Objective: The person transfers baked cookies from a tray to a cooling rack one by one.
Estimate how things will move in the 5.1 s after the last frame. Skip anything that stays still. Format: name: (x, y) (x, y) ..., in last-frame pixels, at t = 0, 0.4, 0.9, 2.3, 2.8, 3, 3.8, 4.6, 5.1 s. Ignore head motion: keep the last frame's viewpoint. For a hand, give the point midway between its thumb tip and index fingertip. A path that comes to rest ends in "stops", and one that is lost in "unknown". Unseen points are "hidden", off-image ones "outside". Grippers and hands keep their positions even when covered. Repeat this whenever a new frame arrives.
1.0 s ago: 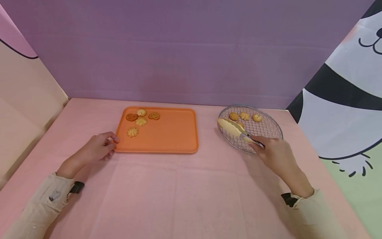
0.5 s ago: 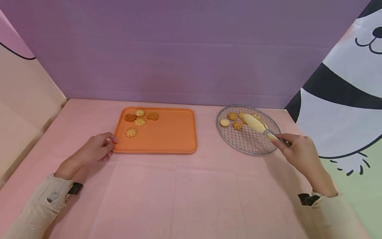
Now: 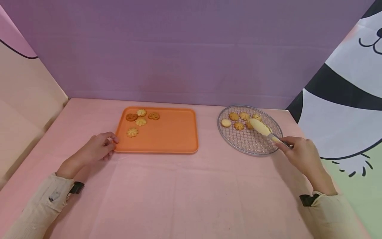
metal tongs with cream tips: (272, 135) (277, 136) (276, 133) (208, 137) (186, 134) (177, 133) (153, 133) stops
right hand: (282, 142) (285, 142) (284, 140) (221, 141) (201, 136) (192, 135) (168, 134) stops

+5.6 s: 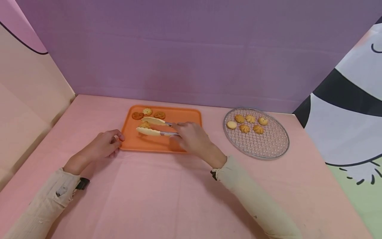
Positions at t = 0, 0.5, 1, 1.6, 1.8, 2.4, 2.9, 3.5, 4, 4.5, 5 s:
metal tongs with cream tips: (165, 129) (176, 132) (190, 132) (199, 136) (205, 137) (235, 135) (262, 134) (283, 133) (293, 136) (292, 140) (293, 140)
yellow swirl cookie: (145, 125) (154, 126) (167, 126) (177, 127) (182, 128) (212, 124) (241, 119) hidden hidden hidden hidden
right hand: (179, 132) (190, 134) (204, 135) (214, 138) (220, 140) (248, 140) (275, 139) (293, 140) (302, 143) (300, 147) (301, 147)

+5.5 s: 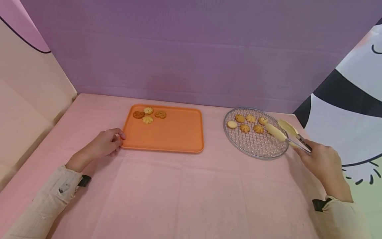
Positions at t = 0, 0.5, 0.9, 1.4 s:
metal tongs with cream tips: (293, 138) (286, 134) (270, 131) (247, 130)
right hand: (301, 144) (295, 140) (280, 138) (259, 136)

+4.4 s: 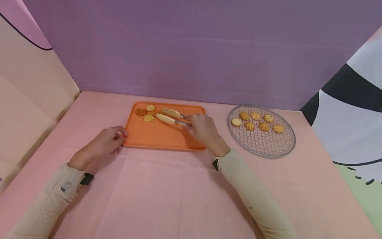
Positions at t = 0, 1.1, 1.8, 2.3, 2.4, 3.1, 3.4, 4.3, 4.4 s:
metal tongs with cream tips: (180, 120) (193, 128) (215, 132) (231, 135) (235, 137) (258, 141) (265, 144) (266, 141) (263, 139)
brown pretzel-shaped cookie: (162, 114) (169, 121) (190, 122) (205, 123) (208, 123) (233, 126) (241, 128) (241, 131) (241, 131)
right hand: (192, 122) (205, 130) (228, 136) (243, 140) (247, 141) (270, 147) (277, 149) (277, 147) (275, 145)

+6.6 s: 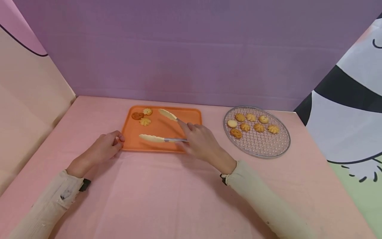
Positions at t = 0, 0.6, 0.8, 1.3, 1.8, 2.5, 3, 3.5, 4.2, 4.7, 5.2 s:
metal tongs with cream tips: (173, 131) (166, 130) (164, 128) (160, 126) (161, 126) (165, 126) (176, 128) (183, 134) (204, 138) (226, 141) (245, 144)
yellow swirl cookie: (145, 121) (145, 121) (145, 121) (145, 121) (144, 121) (147, 121) (157, 121) (162, 126) (181, 128) (203, 129) (222, 130)
right hand: (185, 131) (177, 131) (174, 130) (173, 130) (172, 129) (177, 128) (189, 132) (198, 138) (217, 143) (239, 148) (257, 150)

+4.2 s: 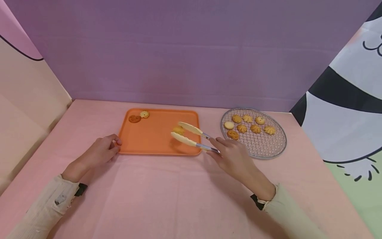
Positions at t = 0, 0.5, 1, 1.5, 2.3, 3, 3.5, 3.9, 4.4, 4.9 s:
metal tongs with cream tips: (201, 140) (223, 142) (241, 145) (259, 148) (271, 151) (272, 151) (265, 147) (252, 144) (227, 142) (199, 138)
yellow swirl cookie: (178, 130) (200, 131) (219, 131) (238, 133) (251, 138) stops
right hand: (215, 145) (236, 149) (254, 151) (271, 155) (281, 157) (281, 155) (275, 154) (264, 151) (240, 147) (213, 143)

